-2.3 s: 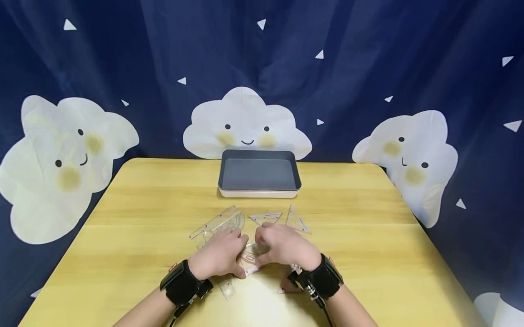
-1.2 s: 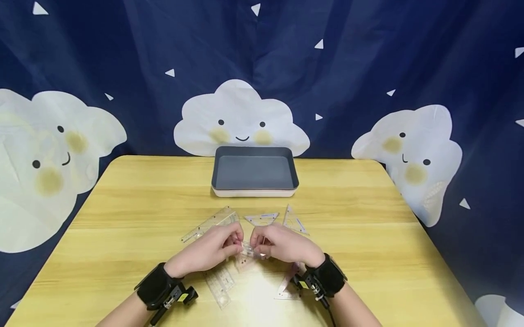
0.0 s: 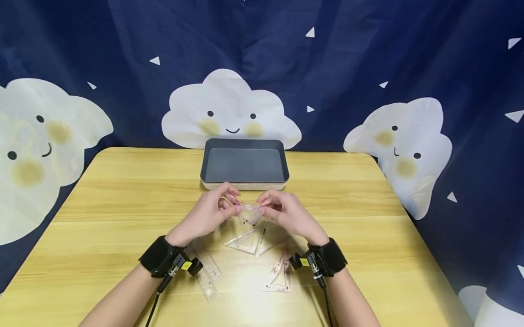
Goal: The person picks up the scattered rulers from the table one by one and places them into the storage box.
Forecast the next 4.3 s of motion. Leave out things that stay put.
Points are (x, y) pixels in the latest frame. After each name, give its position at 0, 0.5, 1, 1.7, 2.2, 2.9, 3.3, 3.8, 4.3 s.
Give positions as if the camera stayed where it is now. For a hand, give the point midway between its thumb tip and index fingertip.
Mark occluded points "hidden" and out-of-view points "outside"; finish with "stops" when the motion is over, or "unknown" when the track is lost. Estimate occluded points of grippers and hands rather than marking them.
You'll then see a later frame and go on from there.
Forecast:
pink isosceles set square: (250, 216) (252, 205) (255, 194) (258, 184) (265, 172) (272, 164) (273, 165) stops
left hand: (240, 204) (245, 190) (251, 180) (259, 174) (264, 164) (268, 160) (268, 159) (272, 165) (272, 172)
right hand: (258, 209) (264, 204) (267, 199) (266, 194) (269, 182) (274, 173) (273, 172) (276, 176) (276, 176)

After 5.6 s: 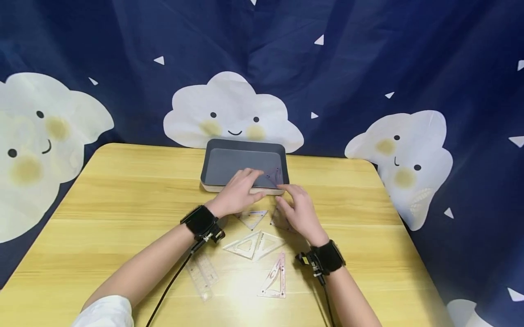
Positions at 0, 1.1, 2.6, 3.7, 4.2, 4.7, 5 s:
clear isosceles set square: (245, 246) (244, 246) (245, 246) (247, 249) (247, 246) (245, 239) (245, 233)
left hand: (264, 185) (243, 249) (245, 252) (245, 256) (241, 250) (237, 239) (239, 233)
right hand: (276, 192) (247, 241) (247, 247) (252, 255) (250, 251) (250, 237) (251, 231)

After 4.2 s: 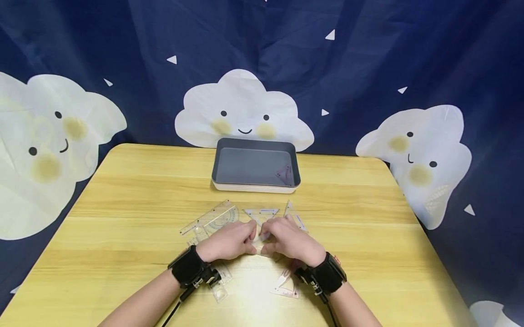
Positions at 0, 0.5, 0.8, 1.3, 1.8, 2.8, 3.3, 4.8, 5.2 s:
clear isosceles set square: (259, 244) (256, 237) (256, 230) (261, 220) (261, 216) (265, 193) (265, 190) (268, 173) (267, 172)
left hand: (253, 247) (248, 236) (251, 230) (254, 219) (254, 206) (260, 178) (262, 177) (265, 159) (263, 160)
right hand: (262, 248) (262, 235) (263, 229) (270, 219) (271, 217) (275, 201) (275, 198) (279, 179) (278, 175)

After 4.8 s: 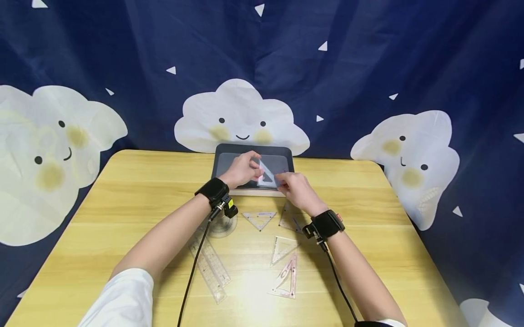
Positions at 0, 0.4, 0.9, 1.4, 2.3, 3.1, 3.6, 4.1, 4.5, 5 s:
left hand: (262, 164) (260, 165) (260, 173) (262, 174) (265, 173) (260, 194) (262, 207) (262, 226) stops
right hand: (276, 183) (275, 179) (277, 180) (279, 179) (278, 183) (265, 200) (263, 209) (264, 225) stops

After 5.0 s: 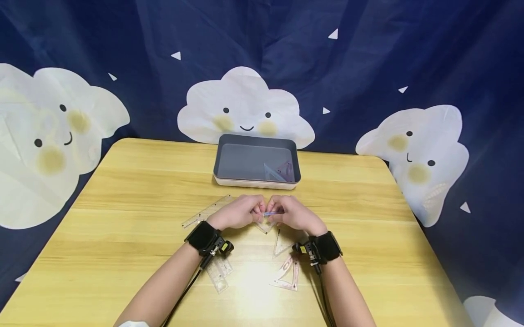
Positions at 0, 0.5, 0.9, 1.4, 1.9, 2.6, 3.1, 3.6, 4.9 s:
blue-tinted isosceles set square: (266, 220) (267, 212) (267, 206) (266, 197) (264, 194) (259, 178) (257, 170) (257, 172) (258, 174)
left hand: (263, 219) (261, 209) (261, 205) (259, 197) (259, 192) (258, 175) (254, 165) (253, 169) (252, 176)
right hand: (268, 218) (269, 206) (271, 195) (276, 185) (272, 183) (266, 167) (263, 157) (264, 157) (273, 158)

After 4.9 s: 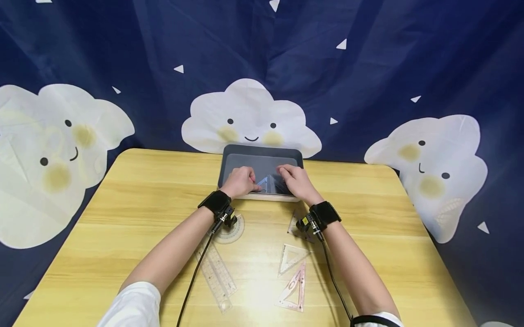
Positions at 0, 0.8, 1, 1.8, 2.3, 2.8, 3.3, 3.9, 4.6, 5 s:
clear straight ruler with dark dots: hidden hidden hidden (222, 219) (224, 221) (229, 224) (236, 224) (238, 225) (242, 221) (243, 213)
left hand: (257, 187) (251, 181) (246, 190) (220, 223) (221, 228) (224, 228) (230, 225) (228, 225) (232, 220) (233, 211)
right hand: (279, 168) (275, 184) (265, 194) (231, 218) (230, 222) (234, 226) (242, 225) (246, 225) (251, 220) (253, 209)

